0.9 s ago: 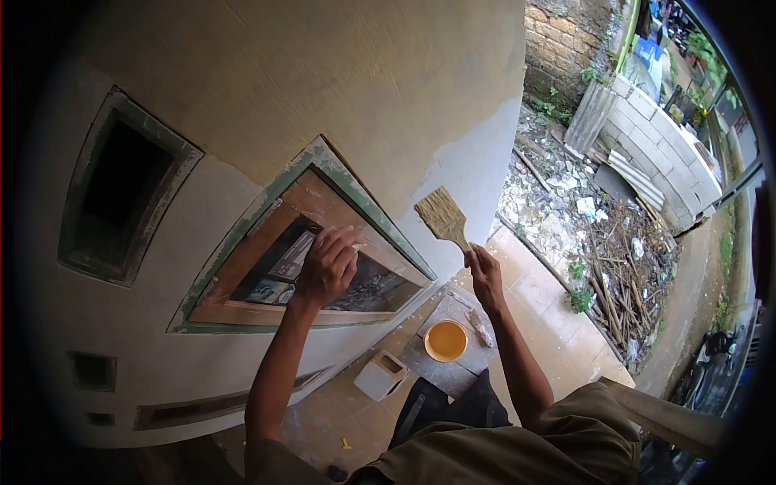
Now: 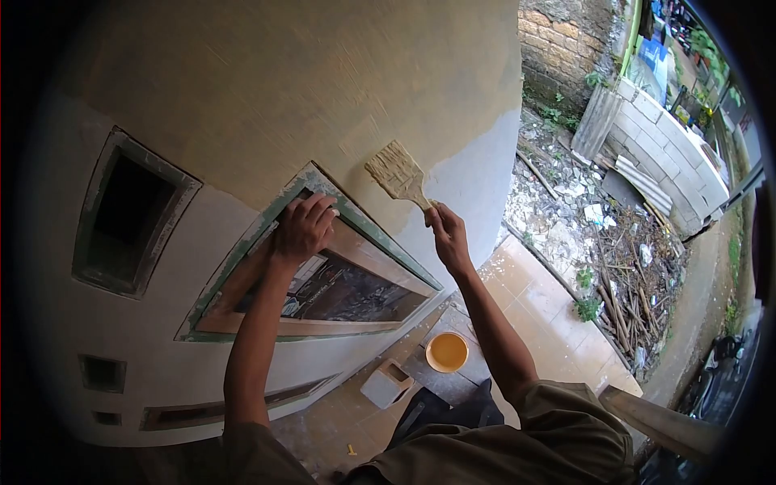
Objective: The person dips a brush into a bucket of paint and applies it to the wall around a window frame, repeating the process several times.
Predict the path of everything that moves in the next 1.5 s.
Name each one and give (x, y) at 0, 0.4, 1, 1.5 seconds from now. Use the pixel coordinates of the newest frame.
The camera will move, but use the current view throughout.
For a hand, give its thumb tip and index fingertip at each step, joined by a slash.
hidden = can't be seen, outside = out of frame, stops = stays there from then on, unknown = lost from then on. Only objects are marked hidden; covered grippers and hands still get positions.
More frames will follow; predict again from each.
wide paint brush: (401, 177) (386, 170) (330, 134) (341, 148)
right hand: (430, 209)/(428, 221) (417, 200)/(414, 211) (367, 174)/(367, 189) (374, 186)/(376, 199)

